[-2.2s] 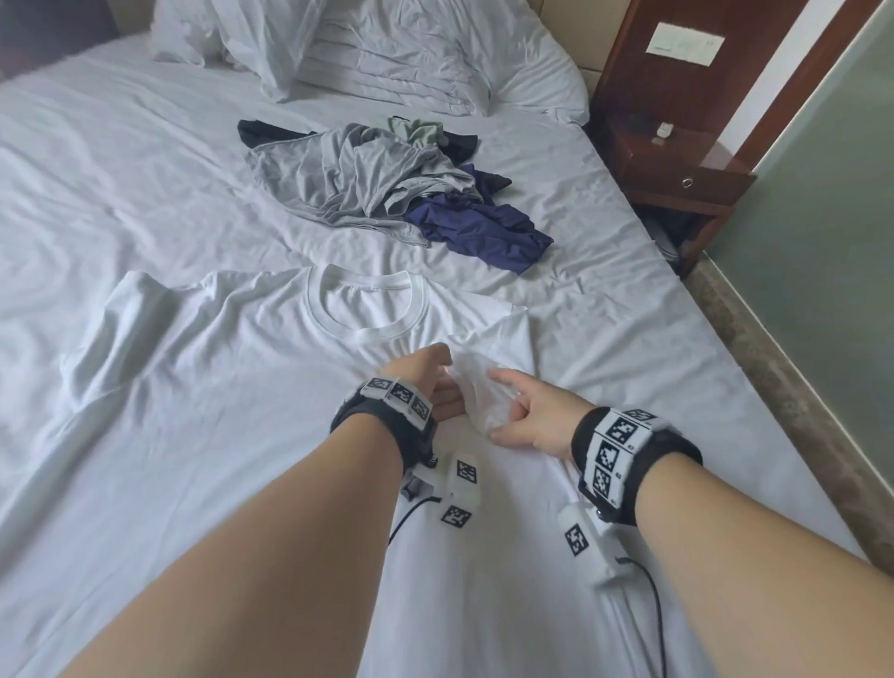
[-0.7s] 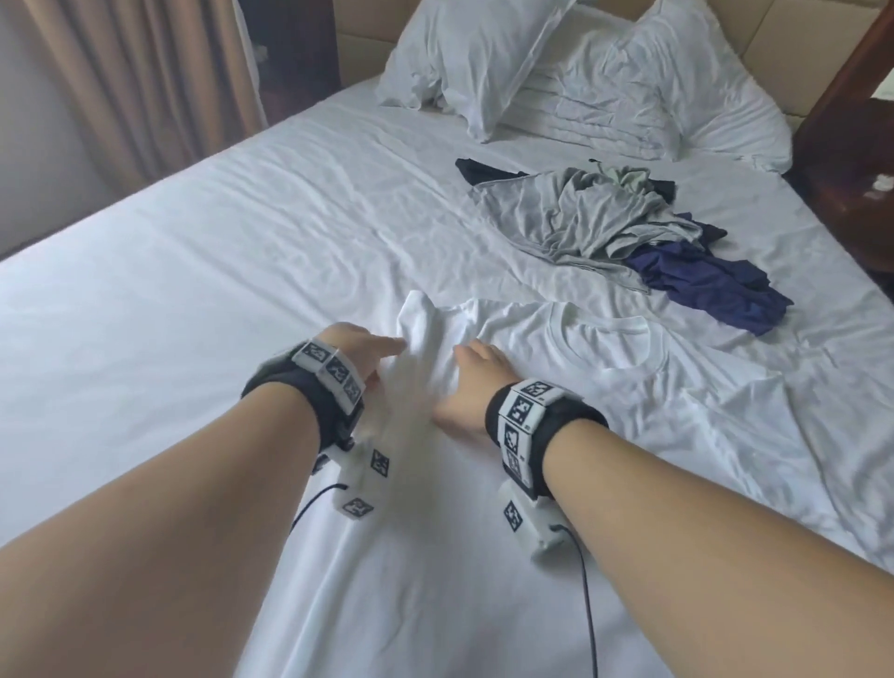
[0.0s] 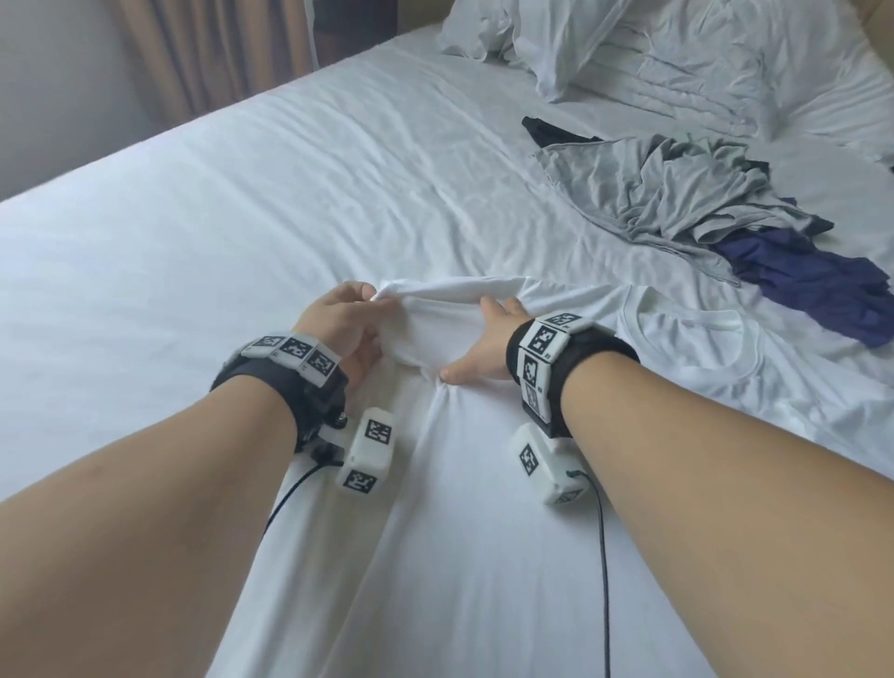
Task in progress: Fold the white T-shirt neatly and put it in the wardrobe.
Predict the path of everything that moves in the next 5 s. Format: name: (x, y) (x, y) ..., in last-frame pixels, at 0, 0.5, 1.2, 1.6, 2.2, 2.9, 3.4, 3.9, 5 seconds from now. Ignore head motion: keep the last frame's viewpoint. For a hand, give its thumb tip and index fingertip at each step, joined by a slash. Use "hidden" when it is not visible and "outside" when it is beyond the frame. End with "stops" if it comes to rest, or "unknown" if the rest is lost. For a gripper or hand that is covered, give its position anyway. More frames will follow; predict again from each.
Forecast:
white T-shirt: (496, 503) (492, 520) (488, 524) (539, 506) (561, 535) (634, 549) outside outside outside
left hand: (400, 319)/(379, 305) (428, 316)/(427, 322) (444, 338)/(422, 333) (585, 290)/(560, 282) (482, 394)/(474, 382) (481, 377)/(466, 396) unknown
right hand: (436, 381)/(487, 298) (435, 385)/(487, 300) (446, 379)/(490, 305) (604, 303)/(593, 299) (504, 418)/(562, 333) (597, 418)/(642, 321) outside outside outside

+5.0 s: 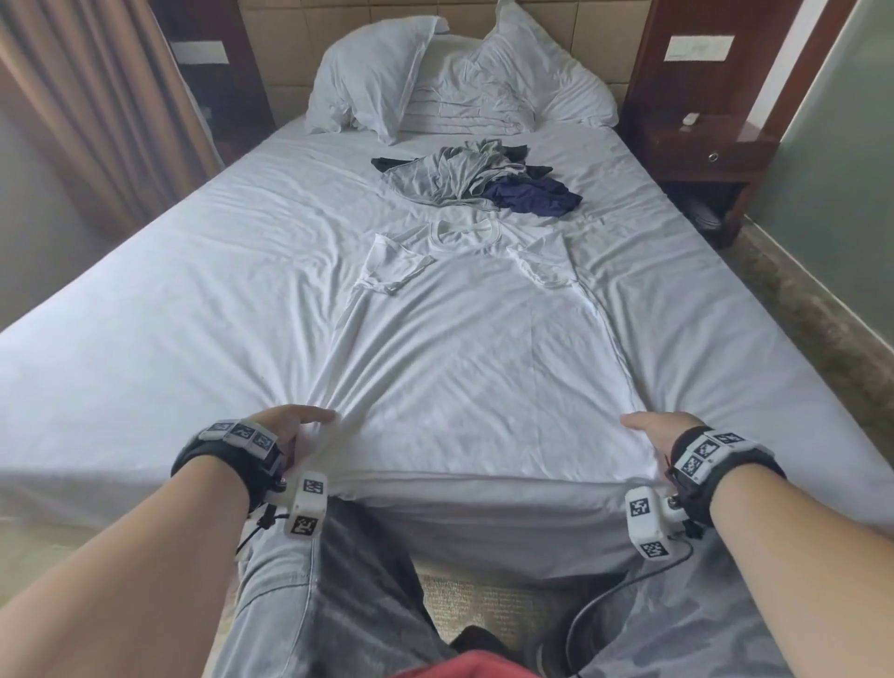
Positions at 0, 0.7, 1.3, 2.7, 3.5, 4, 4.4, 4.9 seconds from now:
white T-shirt: (472, 350) (474, 353) (490, 384) (492, 364) (480, 343) (477, 322) stops
left hand: (339, 429)/(315, 449) (313, 437)/(310, 446) (266, 439)/(253, 451) (265, 300)/(267, 300) (341, 254)/(344, 261) (361, 250)/(357, 239) (386, 290)/(391, 288) (374, 391)/(381, 334)
right hand: (620, 420)/(648, 436) (648, 428)/(636, 436) (730, 452)/(747, 474) (753, 285)/(733, 285) (603, 250)/(604, 245) (566, 239)/(588, 232) (582, 311)/(572, 311) (591, 381)/(586, 333)

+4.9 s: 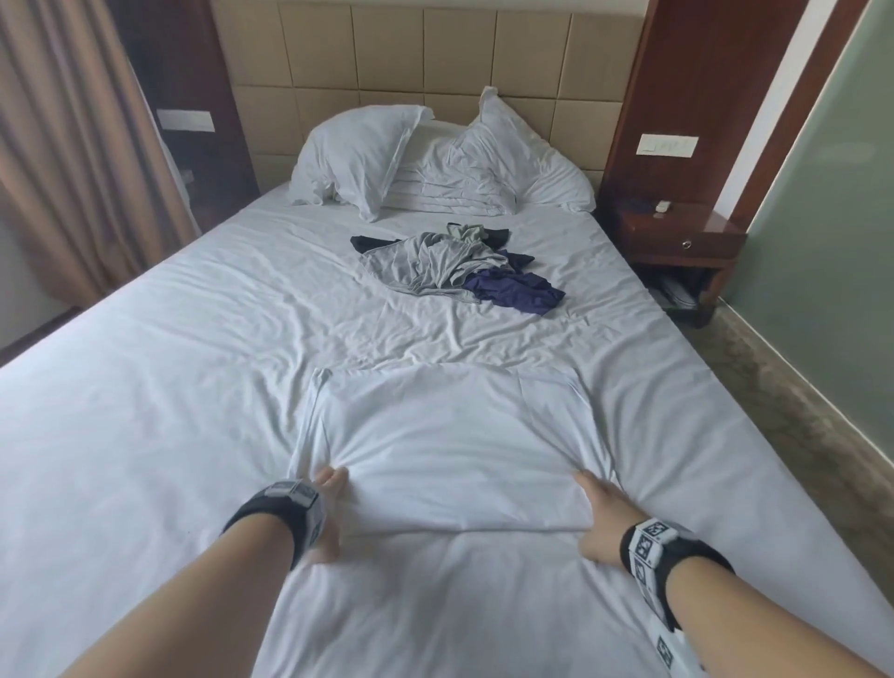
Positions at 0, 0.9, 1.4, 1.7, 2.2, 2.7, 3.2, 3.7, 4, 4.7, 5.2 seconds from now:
white T-shirt: (458, 447) (457, 438) (456, 430) (453, 434) (455, 429) (469, 429) (485, 549) (487, 560) (485, 526) (480, 511) (488, 526)
left hand: (328, 548)/(343, 463) (346, 475)/(328, 473) (341, 477)/(329, 487) (332, 489)/(328, 495) (316, 473)/(334, 479) (248, 365)/(238, 366) (271, 405)/(265, 409) (335, 418)/(323, 430) (342, 378)/(332, 388) (458, 428)/(443, 426) (492, 465)/(474, 462)
right hand: (586, 542)/(576, 471) (588, 496)/(577, 475) (589, 479)/(584, 478) (592, 497)/(580, 471) (597, 468)/(595, 479) (715, 364)/(735, 392) (720, 429)/(738, 458) (649, 438)/(655, 448) (627, 404)/(631, 411) (643, 542)/(672, 578) (659, 535)/(662, 564)

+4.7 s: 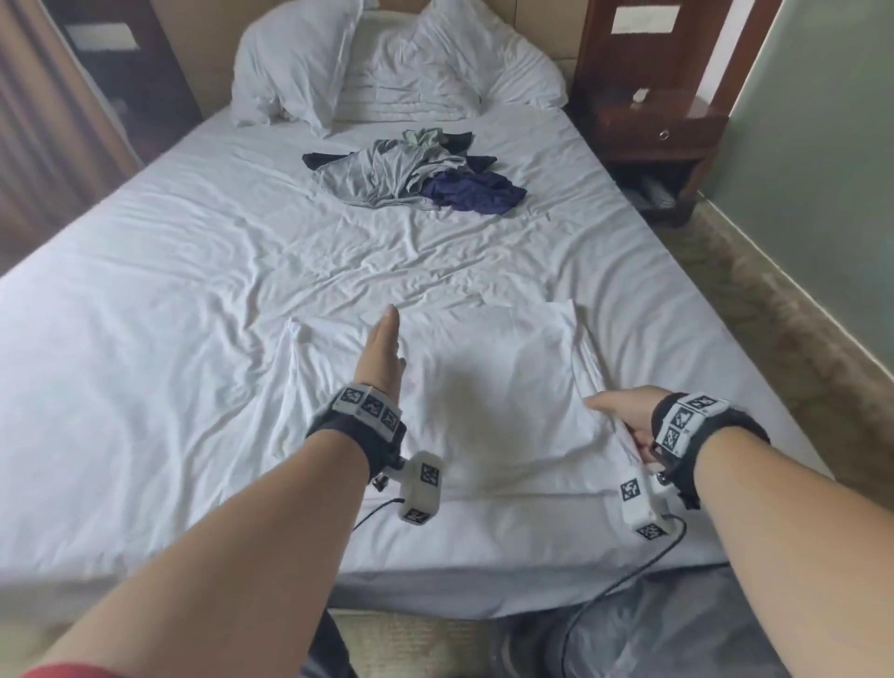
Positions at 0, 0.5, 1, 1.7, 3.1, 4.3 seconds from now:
white T-shirt: (440, 398) (450, 412) (451, 410) (453, 408) (354, 404) (351, 411)
left hand: (396, 311)/(390, 317) (436, 346)/(426, 351) (438, 351)/(428, 354) (446, 356)/(440, 361) (258, 409)/(244, 447) (312, 359)/(340, 327)
right hand: (583, 403)/(609, 431) (599, 396)/(605, 424) (590, 402)/(606, 437) (594, 398)/(603, 426) (378, 405)/(383, 395) (369, 382)/(371, 314)

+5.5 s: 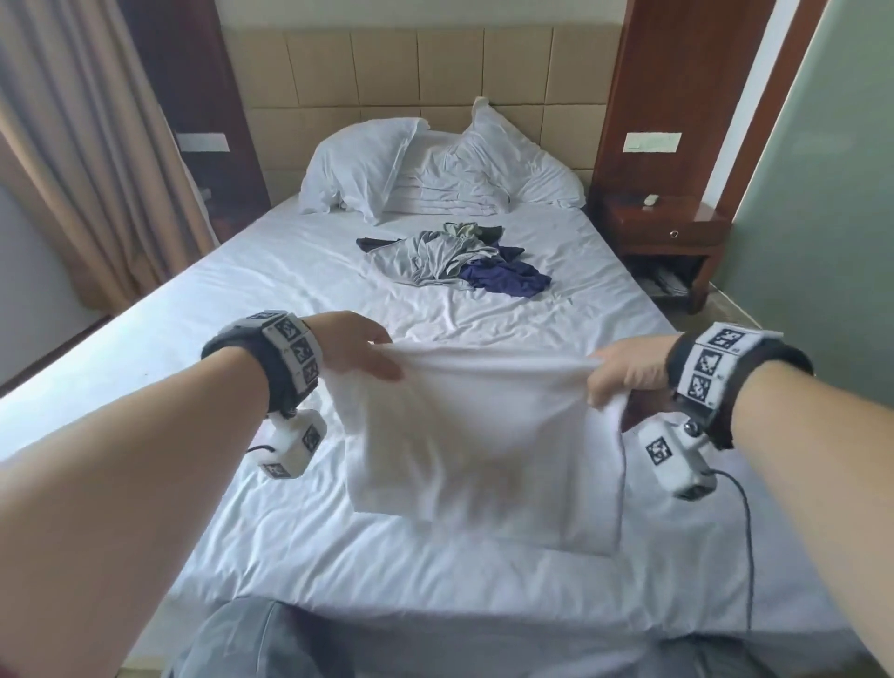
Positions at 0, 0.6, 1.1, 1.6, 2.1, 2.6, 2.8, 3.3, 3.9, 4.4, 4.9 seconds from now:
white T-shirt: (482, 440) (481, 517) (521, 448) outside hidden hidden hidden hidden hidden hidden hidden
left hand: (404, 378)/(391, 366) (415, 402)/(403, 423) (452, 356)/(434, 365) outside unknown
right hand: (595, 412)/(584, 402) (546, 445)/(559, 454) (609, 366)/(617, 374) outside unknown

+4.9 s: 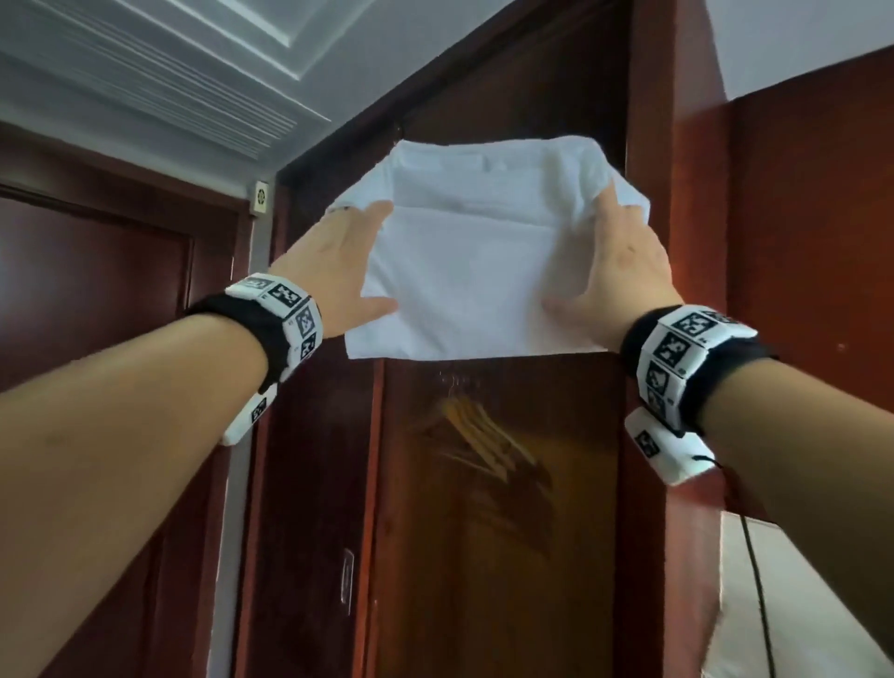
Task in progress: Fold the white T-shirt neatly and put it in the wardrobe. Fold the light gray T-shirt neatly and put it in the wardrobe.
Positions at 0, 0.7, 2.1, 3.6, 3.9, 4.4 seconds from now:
white T-shirt: (482, 252) (480, 185) (482, 251) (427, 258) hidden hidden
left hand: (397, 298)/(384, 200) (419, 211)/(414, 160) (464, 237)/(460, 247) (492, 177)/(519, 158) (662, 120)/(739, 88) unknown
right hand: (554, 287)/(600, 181) (522, 210)/(518, 142) (571, 235)/(594, 234) (619, 103)/(671, 23) unknown

